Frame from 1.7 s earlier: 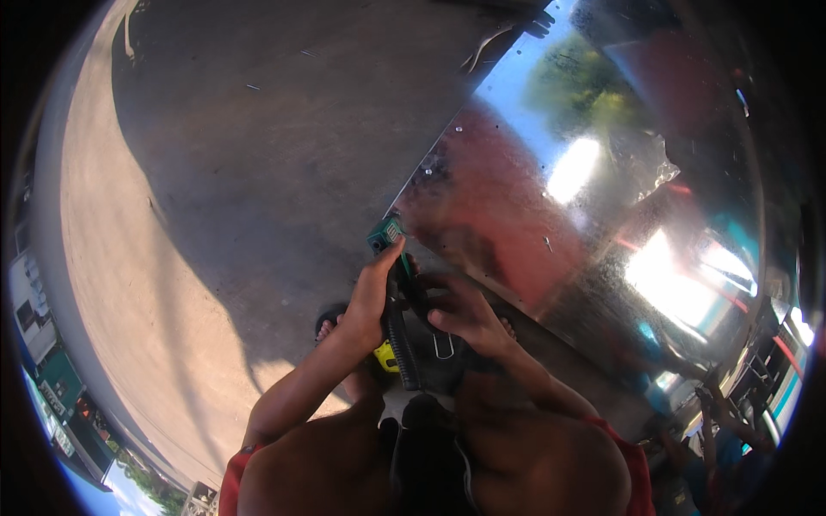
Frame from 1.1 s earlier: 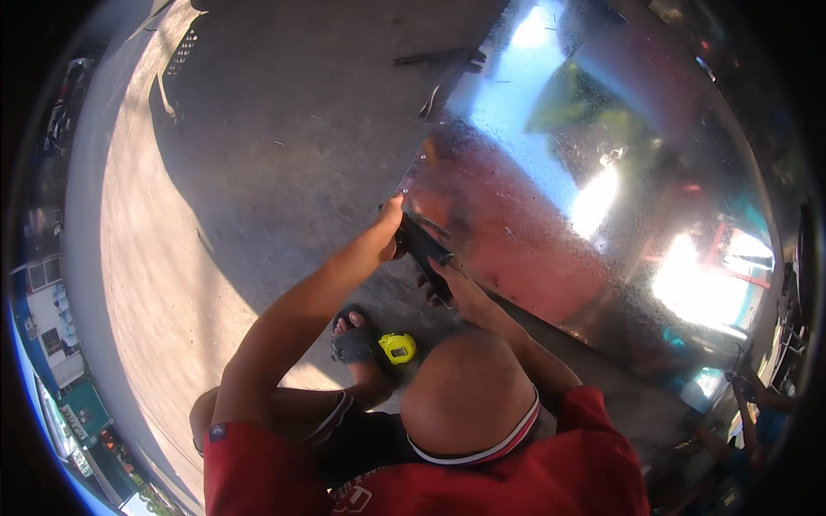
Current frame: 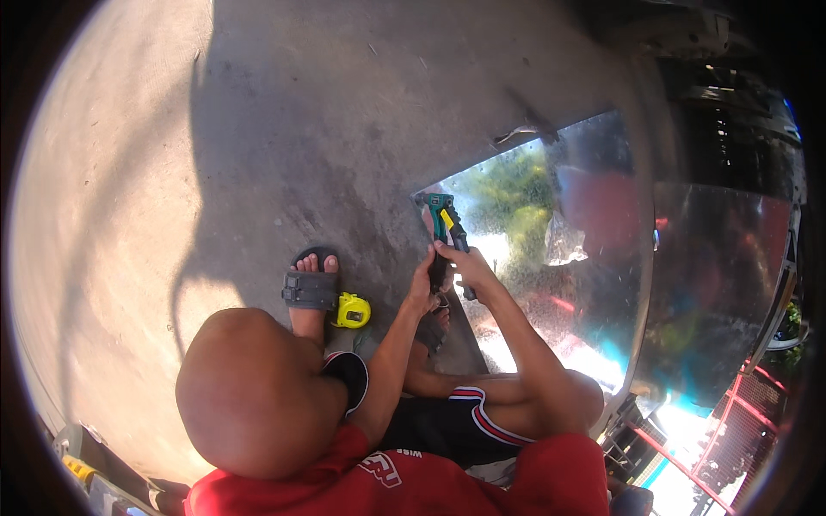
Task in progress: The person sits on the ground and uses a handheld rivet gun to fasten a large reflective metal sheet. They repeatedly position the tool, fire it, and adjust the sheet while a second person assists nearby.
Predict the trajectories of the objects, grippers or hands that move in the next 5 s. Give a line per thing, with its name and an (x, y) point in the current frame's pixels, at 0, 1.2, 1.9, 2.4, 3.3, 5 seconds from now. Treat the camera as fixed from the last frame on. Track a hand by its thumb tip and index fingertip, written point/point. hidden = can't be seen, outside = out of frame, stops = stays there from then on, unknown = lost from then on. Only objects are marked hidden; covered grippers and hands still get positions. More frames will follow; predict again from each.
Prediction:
left hand: (427, 244)/(448, 260) (396, 246)/(437, 256) (395, 245)/(439, 259) (398, 245)/(446, 255) (396, 245)/(438, 246) (396, 242)/(432, 250)
right hand: (437, 243)/(440, 260) (413, 240)/(420, 255) (421, 236)/(439, 252) (425, 237)/(439, 244) (414, 243)/(429, 249) (420, 241)/(431, 256)

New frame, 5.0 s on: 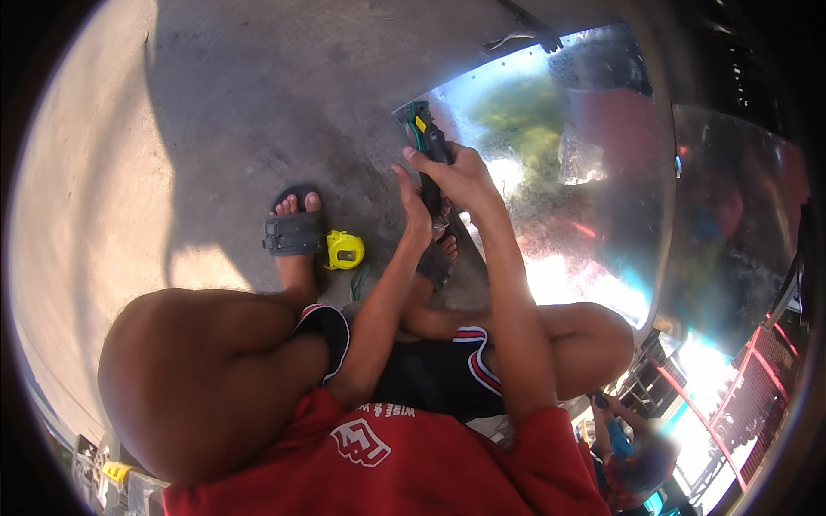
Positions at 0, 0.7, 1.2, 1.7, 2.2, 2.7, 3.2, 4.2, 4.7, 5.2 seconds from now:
teal and black rivet gun: (429, 142) (419, 145) (424, 145) (424, 142) (479, 97) (554, 205) (472, 186) (471, 161) (455, 147) (447, 148)
clear plastic bag of rivets: (581, 157) (581, 157) (581, 157) (581, 157) (581, 157) (581, 157) (581, 157) (557, 147) (556, 155) (578, 158)
left hand: (384, 168)/(429, 173) (372, 177)/(419, 171) (378, 173)/(428, 170) (375, 172)/(423, 168) (462, 137)/(476, 165) (564, 207)/(567, 216) (480, 175)/(480, 170) (476, 170)/(482, 146) (469, 157)/(469, 129) (471, 168)/(460, 125)
right hand: (406, 162)/(424, 178) (400, 175)/(421, 172) (396, 168)/(421, 180) (398, 165)/(418, 169) (484, 135)/(471, 130) (575, 259)/(572, 237) (594, 168)/(589, 162) (562, 162)/(565, 155) (559, 169)/(564, 170) (611, 158)/(609, 157)

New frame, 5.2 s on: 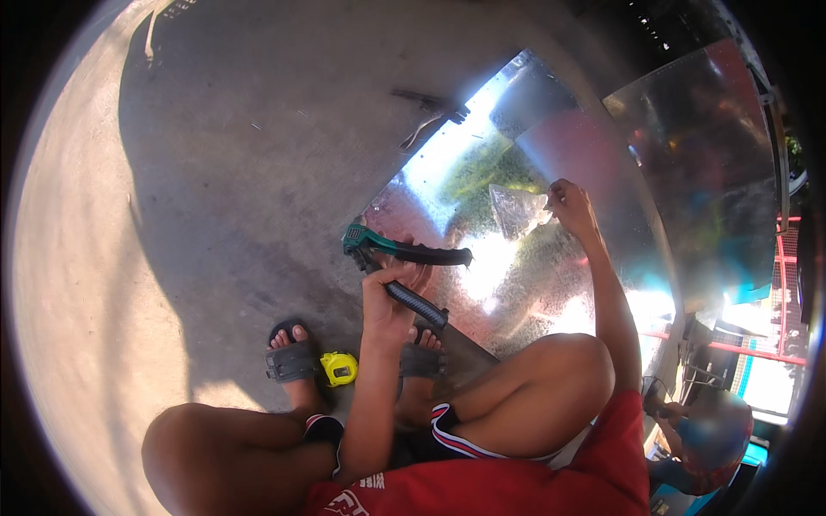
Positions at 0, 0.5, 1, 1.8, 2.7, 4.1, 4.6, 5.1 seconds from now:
teal and black rivet gun: (385, 258) (389, 240) (359, 247) (334, 242) (327, 232) (388, 253) (396, 252) (401, 252)
small silver rivet: hidden hidden hidden hidden hidden (416, 169) (428, 167) (435, 165)
left hand: (408, 269)/(392, 233) (401, 268)/(407, 217) (368, 258)/(379, 233) (346, 258)/(358, 220) (317, 250)/(351, 218) (373, 292)/(409, 270) (378, 290)/(414, 272) (382, 310)/(435, 258)
right hand: (548, 193)/(548, 193) (456, 241)/(456, 246) (432, 238)/(425, 247) (412, 233)/(406, 247) (399, 247)/(391, 262) (431, 153)/(423, 146) (446, 153)/(441, 150) (438, 158)/(434, 152)

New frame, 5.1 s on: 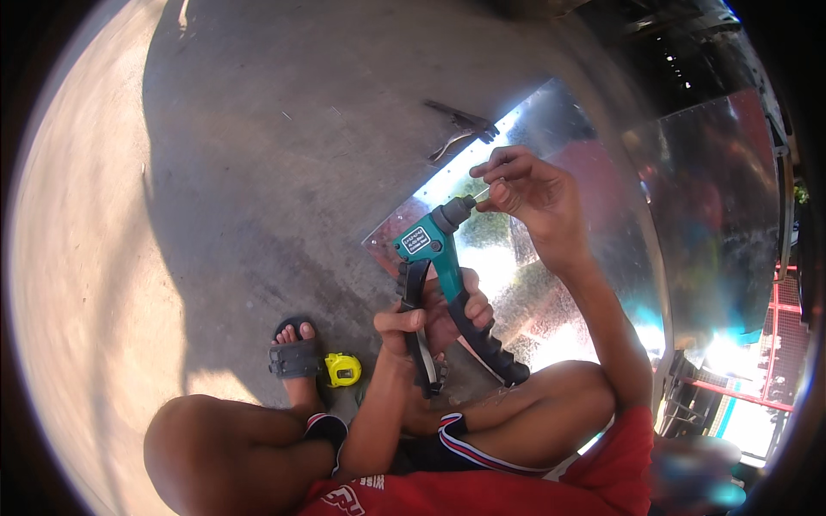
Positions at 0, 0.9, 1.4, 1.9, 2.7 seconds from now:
teal and black rivet gun: (439, 268) (458, 304) (436, 297) (467, 265) (463, 226)
left hand: (415, 323)/(469, 278) (490, 310)/(460, 296) (463, 305)/(440, 289) (497, 278)/(463, 255) (462, 235)/(472, 244)
right hand: (490, 185)/(485, 178) (437, 269)/(423, 267) (410, 262)/(409, 284) (450, 218)/(443, 244) (449, 173)/(461, 193)

